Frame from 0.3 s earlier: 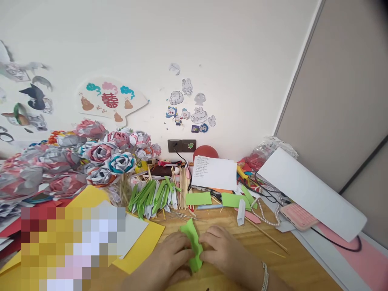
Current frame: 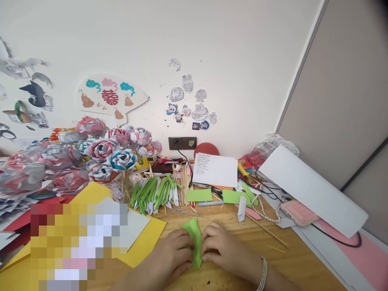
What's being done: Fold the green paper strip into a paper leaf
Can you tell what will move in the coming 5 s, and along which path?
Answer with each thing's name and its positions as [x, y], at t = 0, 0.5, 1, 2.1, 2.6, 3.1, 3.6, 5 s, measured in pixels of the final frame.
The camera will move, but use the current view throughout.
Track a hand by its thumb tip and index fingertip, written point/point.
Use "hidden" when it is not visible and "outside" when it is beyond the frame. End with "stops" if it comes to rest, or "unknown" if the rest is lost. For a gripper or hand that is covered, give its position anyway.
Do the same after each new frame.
green paper strip: [195, 242] [196, 240] [195, 241] [194, 238] [195, 242] [195, 237] [195, 240] [201, 236]
left hand: [192, 259]/[194, 267] [191, 256]/[191, 260] [193, 252]/[190, 258] [194, 252]/[190, 259] [196, 252]/[189, 258] [194, 253]/[189, 258] [195, 252]/[189, 257] [189, 249]/[197, 242]
right hand: [200, 260]/[200, 260] [197, 259]/[199, 253] [194, 259]/[200, 251] [197, 263]/[202, 256] [194, 280]/[201, 254] [196, 267]/[201, 249] [201, 250]/[202, 243] [215, 224]/[207, 228]

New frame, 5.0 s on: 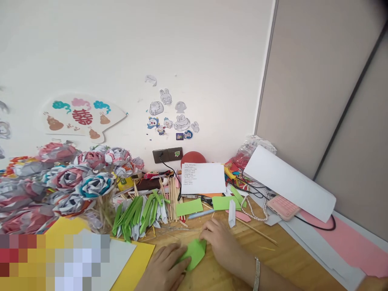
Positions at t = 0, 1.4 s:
green paper strip: [194, 254] [193, 271]
left hand: [182, 272]/[191, 261] [183, 280]/[195, 278]
right hand: [208, 237]/[200, 243] [199, 255]/[196, 249]

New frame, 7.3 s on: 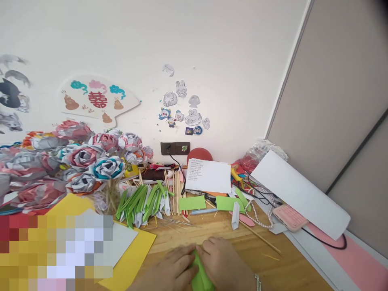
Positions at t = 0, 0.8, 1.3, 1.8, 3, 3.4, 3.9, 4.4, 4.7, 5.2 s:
green paper strip: [201, 276] [204, 269] [196, 250] [196, 249] [194, 242] [194, 245] [195, 244] [188, 258] [191, 270] [193, 249]
left hand: outside/[204, 273] outside/[201, 267] [179, 258]/[186, 261] [187, 258]/[184, 264] [190, 250]/[194, 249] [185, 255]/[187, 256] [175, 257]/[187, 256] [184, 278]/[188, 248] [180, 284]/[190, 239] [180, 252]/[177, 263]
right hand: [198, 251]/[201, 258] [216, 255]/[216, 266] [215, 255]/[214, 255] [207, 251]/[210, 252] [204, 245]/[208, 248] [205, 245]/[209, 245] [214, 242]/[207, 238] [199, 276]/[189, 278] [205, 255]/[193, 254] [202, 260]/[208, 251]

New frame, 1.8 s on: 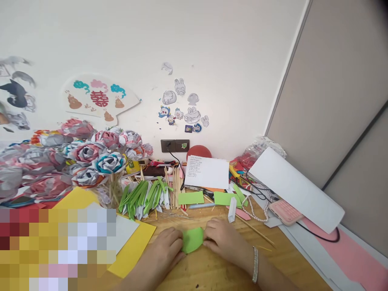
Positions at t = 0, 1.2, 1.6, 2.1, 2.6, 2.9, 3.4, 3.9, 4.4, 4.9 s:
green paper strip: [193, 240] [192, 234] [191, 236] [192, 236] [185, 248] [188, 259] [190, 240] [190, 241] [190, 239] [191, 238]
left hand: [184, 248]/[181, 253] [187, 241]/[191, 240] [182, 245]/[185, 246] [173, 247]/[184, 247] [182, 266]/[186, 240] [178, 271]/[187, 231] [178, 242]/[175, 252] [181, 244]/[175, 254] [177, 242]/[175, 253] [177, 243]/[176, 251]
right hand: [204, 242]/[206, 243] [201, 237]/[205, 240] [202, 237]/[206, 237] [211, 234]/[204, 230] [195, 264]/[186, 265] [201, 246]/[190, 245] [199, 250]/[204, 243] [199, 244]/[202, 243] [200, 239]/[205, 241] [201, 239]/[202, 241]

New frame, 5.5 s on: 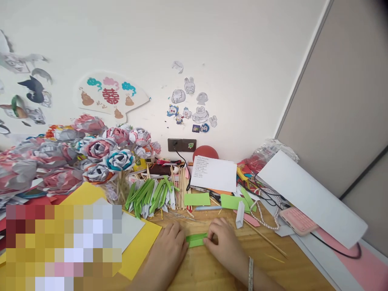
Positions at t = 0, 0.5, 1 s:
left hand: [182, 241]/[184, 244] [190, 247]/[191, 249] [178, 255]/[190, 246]

